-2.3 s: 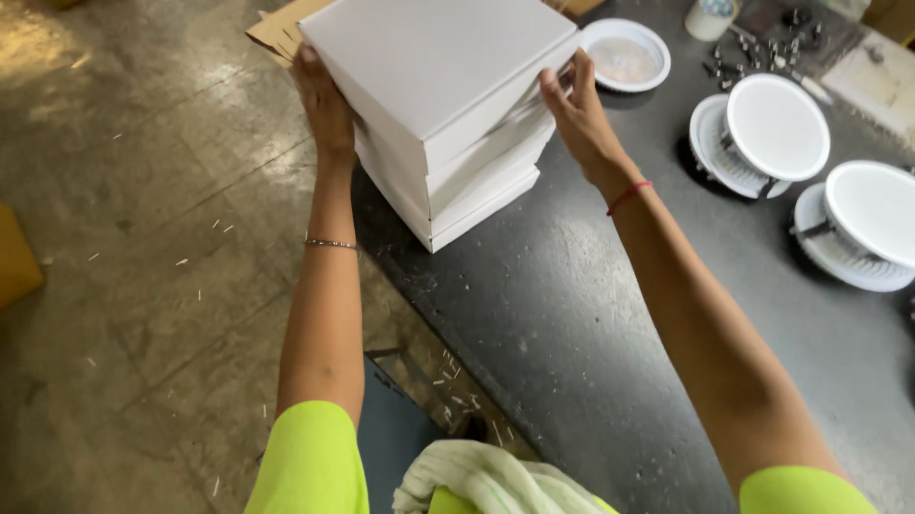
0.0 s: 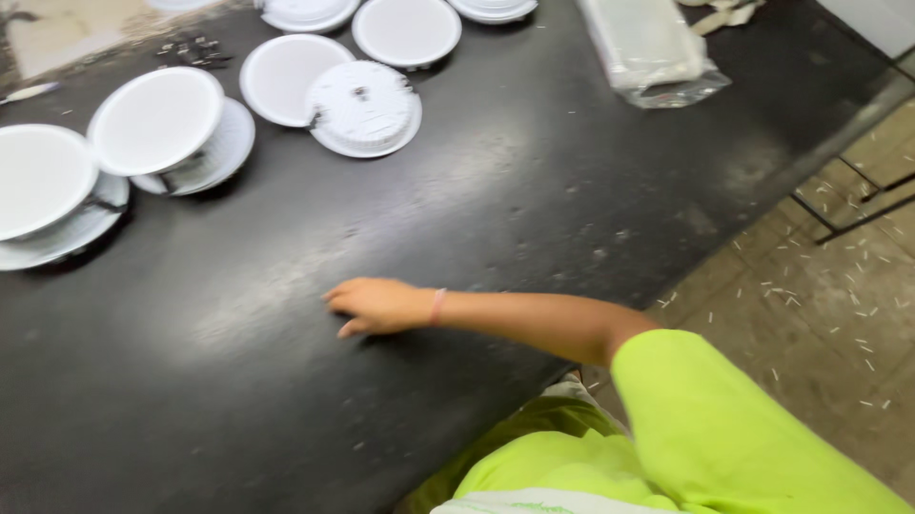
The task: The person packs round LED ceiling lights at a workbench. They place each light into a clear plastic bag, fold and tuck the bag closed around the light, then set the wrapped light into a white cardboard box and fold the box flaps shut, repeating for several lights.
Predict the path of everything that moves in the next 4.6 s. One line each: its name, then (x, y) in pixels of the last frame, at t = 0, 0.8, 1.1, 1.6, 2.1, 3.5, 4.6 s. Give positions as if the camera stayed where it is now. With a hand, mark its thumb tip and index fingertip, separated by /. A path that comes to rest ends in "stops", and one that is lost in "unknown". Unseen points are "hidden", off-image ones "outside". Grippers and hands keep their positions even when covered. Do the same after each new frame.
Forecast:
pack of clear plastic bags: (646, 43) (646, 43) (645, 28) (655, 18) (646, 32) (653, 14) (653, 14)
clear plastic bag: hidden hidden hidden hidden hidden (584, 224) (419, 333)
clear plastic bag: hidden hidden hidden hidden hidden (694, 122) (595, 137)
left hand: (102, 486)/(65, 482) (674, 294)/(655, 288) (665, 192)/(653, 189) (648, 108)/(633, 78) (635, 120)/(622, 97) (540, 170)/(532, 182) (333, 328)/(333, 334)
right hand: (344, 337)/(335, 310) (610, 90)/(615, 72) (612, 68)/(615, 62) (618, 59)/(612, 68) (633, 118)/(618, 131) (692, 73)/(706, 82) (593, 137)/(573, 111)

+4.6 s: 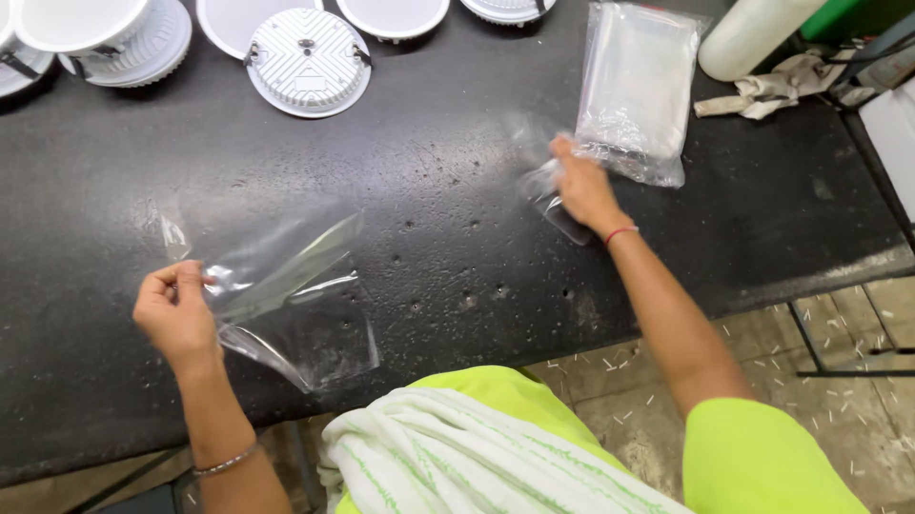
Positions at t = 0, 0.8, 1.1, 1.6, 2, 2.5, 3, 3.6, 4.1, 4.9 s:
clear plastic bag: (286, 297) (323, 277) (300, 298) (301, 273) (315, 269) (335, 246) (300, 305) outside (190, 230) (208, 232)
clear plastic bag: (550, 178) (573, 131) (596, 125) (587, 154) stops
round white LED ceiling light: (307, 61) (307, 61) (307, 61) (307, 61) (307, 61) (307, 61) (307, 61) (307, 61) (307, 61) (361, 99)
left hand: (192, 259)/(192, 264) (267, 247)/(261, 243) (238, 270)/(230, 266) (247, 236)/(245, 217) (304, 225)/(288, 196) (251, 194)/(254, 194) (167, 221)/(202, 232) outside (188, 309)/(199, 295) (266, 282)/(268, 263)
right hand: (558, 178)/(548, 143) (548, 136)/(582, 116) (599, 132)/(611, 115) (541, 141)/(549, 111) (331, 197)/(330, 185) (388, 158)/(385, 161) (338, 171)/(339, 179) (115, 84)/(13, 54) (333, 113)/(335, 105) (411, 79)/(411, 77)

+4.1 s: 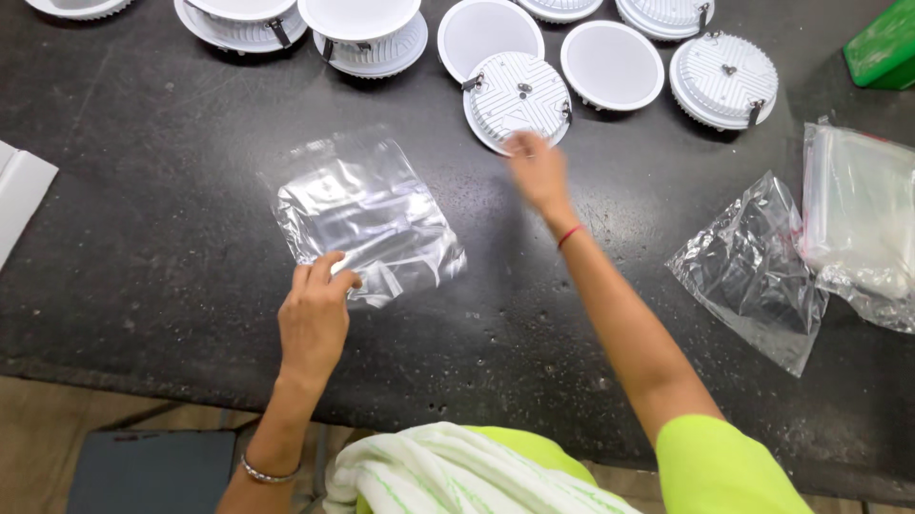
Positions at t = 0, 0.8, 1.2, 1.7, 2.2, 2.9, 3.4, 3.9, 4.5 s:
clear plastic bag: (367, 217) (373, 221) (402, 220) (397, 216) (388, 226) (350, 195) (432, 256) (412, 231) (418, 225)
round white LED ceiling light: (516, 103) (544, 145) (539, 316) (494, 299) (442, 257) (360, 214) (434, 271) (408, 239) (415, 232)
left hand: (339, 288)/(354, 278) (403, 283)/(411, 266) (438, 294)/(457, 255) (442, 258)/(450, 231) (479, 245)/(476, 237) (423, 209)/(422, 200) (514, 298)/(518, 293) (486, 299)/(487, 274) (449, 278)/(448, 270)
right hand: (510, 147)/(512, 140) (593, 139)/(591, 137) (607, 308)/(590, 295) (539, 314)/(530, 297) (484, 275)/(481, 259) (407, 220)/(408, 219) (493, 306)/(490, 292) (474, 266)/(478, 243) (489, 267)/(483, 246)

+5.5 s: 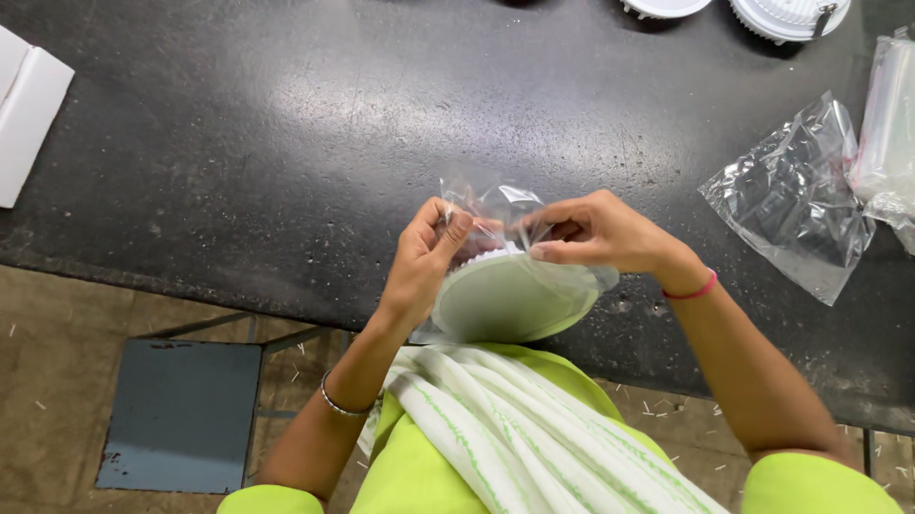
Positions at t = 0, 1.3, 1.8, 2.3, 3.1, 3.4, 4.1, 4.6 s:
clear plastic bag: (515, 271) (511, 289) (510, 297) (513, 294) (321, 206) stops
clear plastic bag: (791, 197) (791, 197) (791, 197) (791, 197) (791, 197) (791, 197) (657, 222) (605, 250)
round white LED ceiling light: (515, 296) (511, 309) (510, 312) (515, 306) (322, 202) stops
left hand: (462, 216)/(466, 227) (533, 250)/(517, 224) (523, 257)/(528, 252) (482, 260)/(517, 251) (443, 205)/(425, 155) (503, 222)/(496, 173) (592, 236)/(604, 238) (621, 195)/(656, 146)
right hand: (539, 256)/(517, 228) (536, 231)/(531, 216) (536, 235)/(529, 230) (541, 248)/(530, 241) (446, 202)/(444, 191) (675, 246)/(686, 216) (750, 235)/(806, 220) (640, 205)/(658, 194)

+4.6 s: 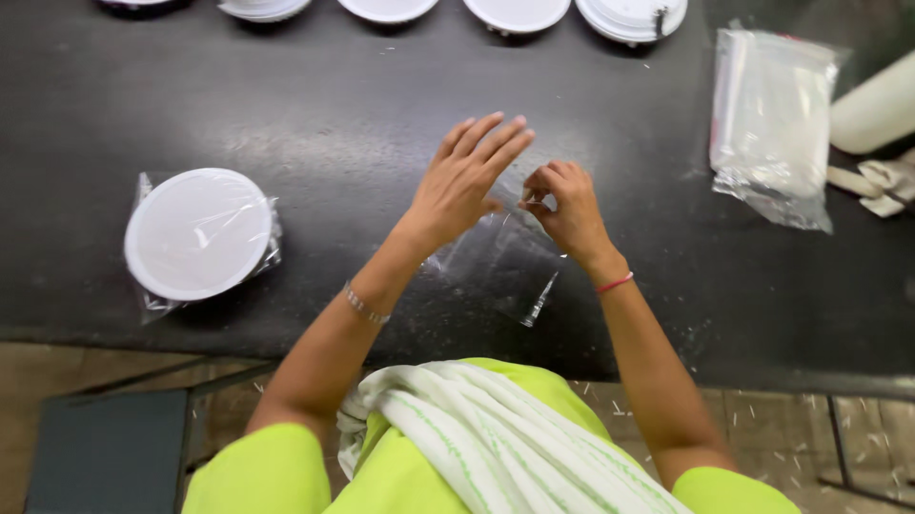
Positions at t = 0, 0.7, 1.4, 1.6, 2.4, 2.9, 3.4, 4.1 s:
clear plastic bag: (503, 250) (426, 215) (312, 6) (355, 102) (336, 148) (324, 151) (353, 160) (366, 165)
round white LED ceiling light: (516, 13) (516, 13) (516, 13) (516, 13) (516, 13) (516, 13) outside (558, 208)
left hand: (494, 195)/(511, 146) (338, 136)/(345, 142) (223, 37)/(195, 25) (365, 193)/(340, 173) (362, 201)/(369, 189) (340, 195)/(352, 157) (401, 219)/(419, 193) (422, 226)/(438, 176)
right hand: (521, 203)/(531, 191) (443, 99)/(442, 119) outside (427, 112)/(421, 103) (392, 220)/(386, 188) (393, 228)/(391, 210) (497, 35)/(508, 9) (638, 219)/(622, 218)

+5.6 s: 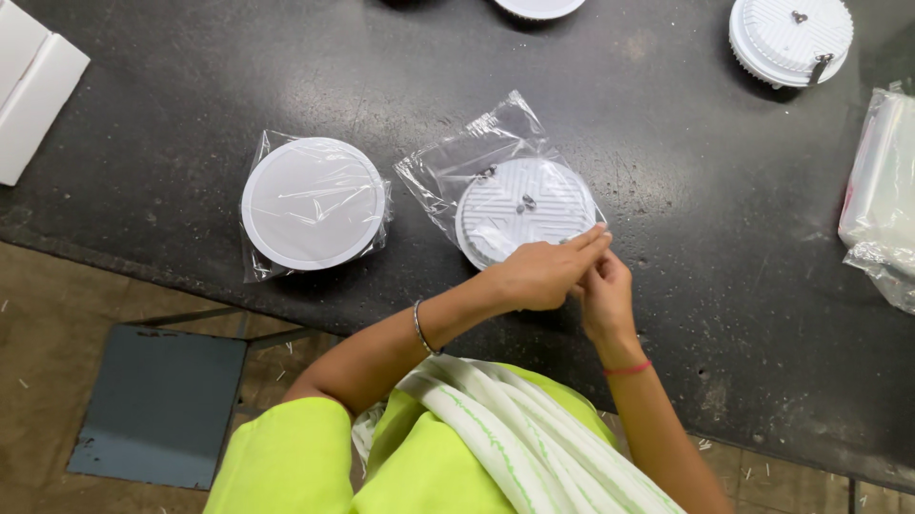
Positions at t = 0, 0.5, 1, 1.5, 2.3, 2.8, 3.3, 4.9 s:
clear plastic bag: (493, 183) (494, 175) (518, 174) (580, 293) (562, 320) (578, 328) (555, 319) (520, 179)
round white LED ceiling light: (526, 214) (496, 174) (512, 175) (576, 315) (562, 337) (577, 339) (554, 339) (523, 179)
left hand: (559, 281)/(607, 233) (438, 249)/(476, 188) (515, 211)/(515, 207) (539, 231)/(528, 235) (556, 262)/(559, 245) (581, 347)/(573, 276) (586, 290)/(594, 235) (519, 227)/(526, 195)
right hand: (585, 253)/(573, 247) (543, 209)/(533, 201) (570, 209)/(553, 206) (696, 253)/(681, 241) (580, 277)/(565, 254) (596, 261)/(586, 257) (588, 267)/(578, 262) (593, 231)/(592, 219)

